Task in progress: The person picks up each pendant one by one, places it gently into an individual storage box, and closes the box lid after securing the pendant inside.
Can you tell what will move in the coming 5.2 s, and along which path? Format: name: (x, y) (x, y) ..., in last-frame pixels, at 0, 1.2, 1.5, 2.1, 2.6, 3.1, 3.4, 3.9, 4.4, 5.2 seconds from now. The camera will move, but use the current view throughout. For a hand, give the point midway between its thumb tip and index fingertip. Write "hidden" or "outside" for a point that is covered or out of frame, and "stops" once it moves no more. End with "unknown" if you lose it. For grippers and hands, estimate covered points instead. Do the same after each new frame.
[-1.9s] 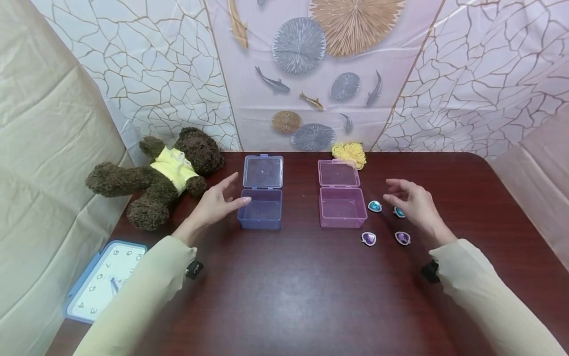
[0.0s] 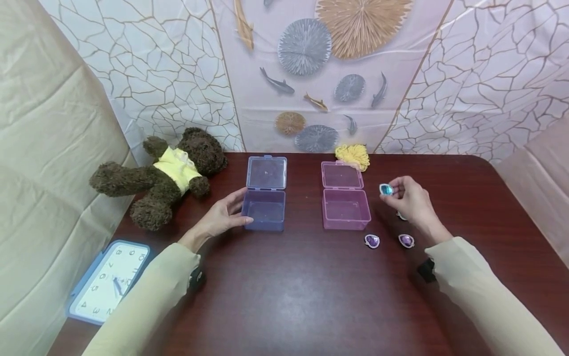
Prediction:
teal teardrop pendant: (386, 190) (258, 201) (254, 205) (251, 208) (252, 212) (251, 215) (250, 220) (252, 223) stops
right hand: (389, 192) (265, 203) (262, 206) (260, 210) (261, 213) (259, 216) (258, 217) (263, 217) (263, 217) (286, 193)

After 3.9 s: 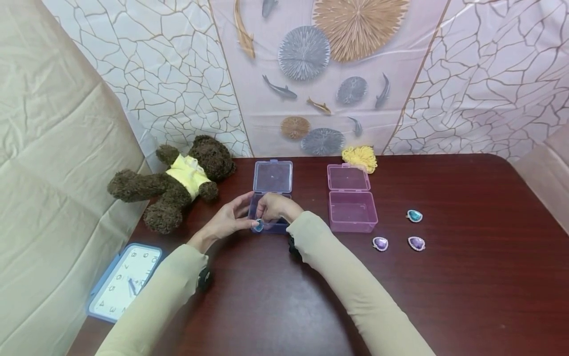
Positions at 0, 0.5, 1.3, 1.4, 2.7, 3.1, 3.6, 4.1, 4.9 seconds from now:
right hand: (269, 220) (269, 220) (290, 195) (304, 191) (415, 215) (414, 216) (415, 215) stops

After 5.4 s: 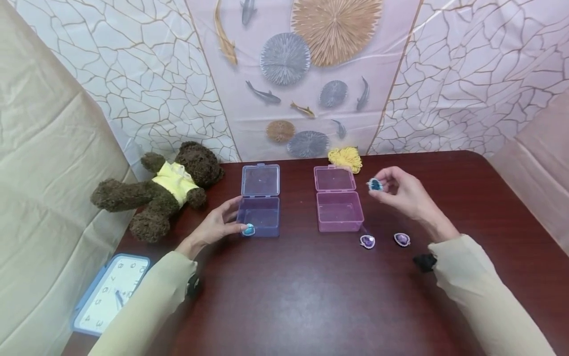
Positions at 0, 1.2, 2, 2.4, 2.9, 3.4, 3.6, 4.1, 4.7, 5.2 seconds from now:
teal teardrop pendant: (375, 185) (252, 206) (251, 206) (248, 208) (246, 211) (247, 214) (247, 216) (248, 221) (250, 218) (252, 217)
right hand: (376, 187) (258, 207) (255, 206) (255, 208) (255, 208) (257, 208) (257, 211) (258, 214) (258, 210) (258, 208)

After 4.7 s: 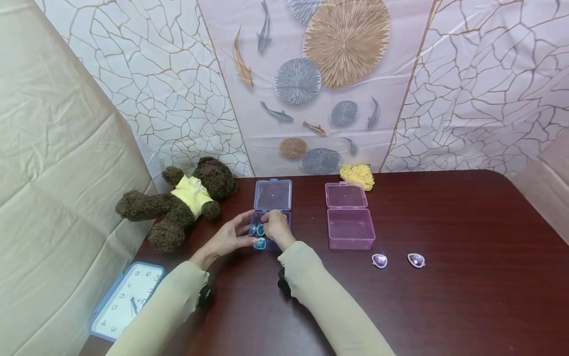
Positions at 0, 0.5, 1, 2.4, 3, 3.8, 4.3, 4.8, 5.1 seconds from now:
purple teardrop pendant: (380, 261) (380, 261) (380, 261) (378, 258) (378, 260) (376, 258) (380, 246) (340, 219) (336, 226)
left hand: (263, 225) (264, 225) (261, 212) (340, 221) stops
right hand: (269, 222) (269, 221) (291, 200) (379, 259) (380, 260) (379, 260) (380, 247) (345, 222) (342, 229)

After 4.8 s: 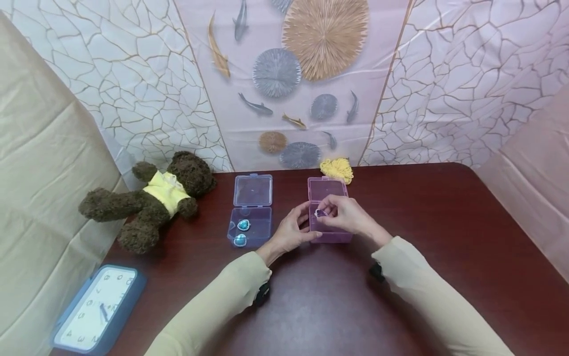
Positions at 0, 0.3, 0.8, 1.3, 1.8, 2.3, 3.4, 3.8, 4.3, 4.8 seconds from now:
purple teardrop pendant: (321, 214) (317, 221) (316, 228) (316, 235) stops
purple teardrop pendant: (394, 250) (394, 250) (394, 250) (394, 250) (394, 250) (394, 250) (390, 248) (386, 222) (336, 208) (322, 213)
right hand: (326, 217) (323, 224) (322, 229) (322, 231) (325, 222) (382, 225) (394, 247) (387, 222) (341, 205) (329, 210)

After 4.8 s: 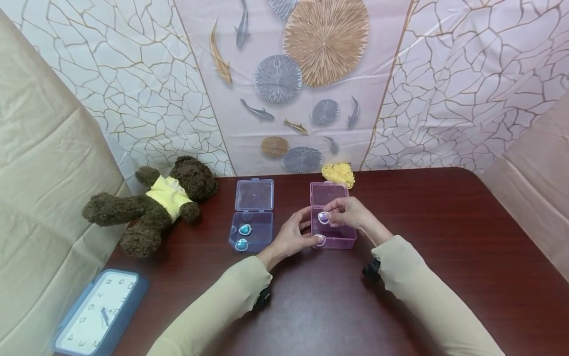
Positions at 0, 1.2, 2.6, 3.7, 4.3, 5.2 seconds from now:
purple teardrop pendant: (324, 218) (318, 228) stops
right hand: (331, 215) (327, 223) (359, 192) (356, 206) (354, 217) (355, 220)

